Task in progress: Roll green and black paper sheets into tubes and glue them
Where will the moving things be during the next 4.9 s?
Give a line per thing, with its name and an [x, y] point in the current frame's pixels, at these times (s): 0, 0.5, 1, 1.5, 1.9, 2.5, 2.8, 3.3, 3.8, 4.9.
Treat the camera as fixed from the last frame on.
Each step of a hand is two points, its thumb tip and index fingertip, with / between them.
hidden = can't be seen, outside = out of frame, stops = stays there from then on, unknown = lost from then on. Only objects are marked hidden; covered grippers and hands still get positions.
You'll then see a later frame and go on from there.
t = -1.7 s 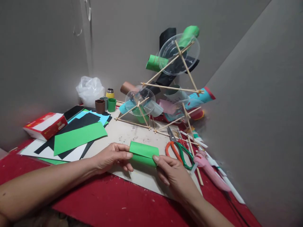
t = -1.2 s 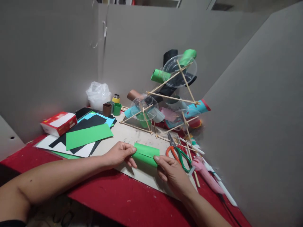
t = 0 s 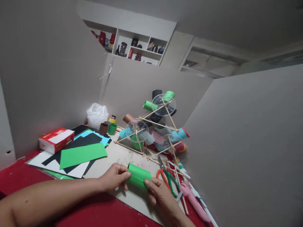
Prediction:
green paper tube: [139, 176] [140, 179] [140, 182] [140, 180] [140, 182] [143, 181] [140, 178] [142, 177] [143, 170] [140, 175]
left hand: [135, 175]/[129, 183] [135, 176]/[130, 186] [135, 178]/[128, 186] [135, 177]/[128, 186] [135, 179]/[126, 186] [135, 180]/[129, 186] [134, 176]/[132, 180] [134, 172]/[131, 178] [135, 170]/[133, 173] [136, 178]/[134, 179]
right hand: [145, 181]/[146, 190] [144, 183]/[146, 193] [145, 184]/[146, 194] [145, 184]/[145, 193] [144, 186]/[148, 197] [144, 188]/[147, 199] [143, 184]/[147, 197] [146, 182]/[145, 190] [148, 178]/[148, 185] [146, 181]/[146, 189]

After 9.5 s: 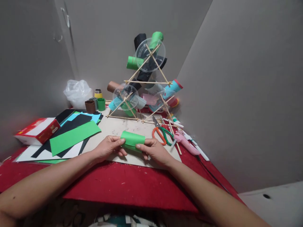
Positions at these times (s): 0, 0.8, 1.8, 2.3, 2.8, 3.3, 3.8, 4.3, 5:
green paper tube: [133, 141] [131, 141] [134, 139] [132, 139] [129, 139] [129, 141] [134, 143] [127, 153] [130, 150]
left hand: [126, 140]/[128, 146] [127, 141]/[129, 144] [125, 138]/[124, 139] [125, 137]/[123, 138] [126, 143]/[125, 148] [127, 154]/[126, 157] [124, 142]/[124, 127] [129, 143]/[129, 139] [123, 138]/[129, 133]
right hand: [136, 146]/[137, 151] [135, 147]/[136, 152] [139, 144]/[140, 149] [136, 148]/[138, 153] [148, 139]/[144, 135] [136, 154]/[128, 151] [139, 147]/[135, 147] [135, 163]/[129, 165] [137, 156]/[132, 155]

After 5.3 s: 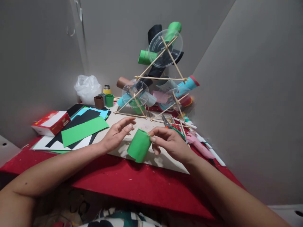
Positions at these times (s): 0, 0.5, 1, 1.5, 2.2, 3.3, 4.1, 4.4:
green paper tube: [139, 146] [146, 155] [142, 154] [137, 159] [138, 159] [137, 132] [142, 133] [141, 134]
left hand: [133, 125]/[137, 119] [141, 134]/[135, 144] [141, 133]/[143, 138] [143, 142]/[139, 147] [143, 142]/[140, 146] [130, 121]/[128, 125] [137, 136]/[138, 143] [136, 137]/[136, 137]
right hand: [149, 137]/[149, 139] [152, 139]/[150, 140] [150, 139]/[149, 141] [144, 144]/[144, 146] [144, 142]/[144, 146] [144, 133]/[144, 144] [151, 132]/[153, 143] [152, 132]/[153, 145]

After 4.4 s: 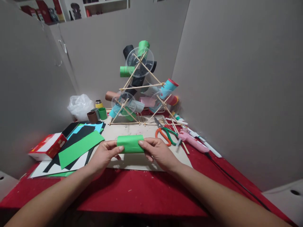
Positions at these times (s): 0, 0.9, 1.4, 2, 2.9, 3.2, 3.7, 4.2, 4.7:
green paper tube: [130, 144] [112, 156] [121, 149] [131, 141] [131, 144] [131, 145] [132, 146] [135, 143] [136, 144]
left hand: [126, 148]/[127, 147] [113, 142]/[110, 145] unknown
right hand: [139, 141]/[143, 153] [168, 129]/[160, 145] [169, 131]/[161, 147] [138, 146]/[139, 151] [138, 145]/[140, 154] [138, 144]/[140, 154] [136, 148]/[134, 153] [139, 144]/[139, 149] [139, 143]/[139, 148]

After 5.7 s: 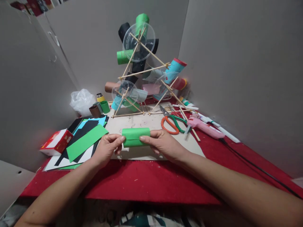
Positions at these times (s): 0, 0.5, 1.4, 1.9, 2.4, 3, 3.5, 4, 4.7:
green paper tube: [136, 137] [135, 139] [124, 130] [125, 132] [121, 134] [131, 137] [131, 139] [122, 133] [125, 134]
left hand: [125, 137]/[122, 147] [128, 139]/[125, 152] [117, 130]/[116, 136] [118, 131]/[119, 138] [114, 137]/[119, 148] [124, 148]/[123, 160] [119, 143]/[120, 152] [110, 133]/[114, 137] [113, 135]/[115, 139]

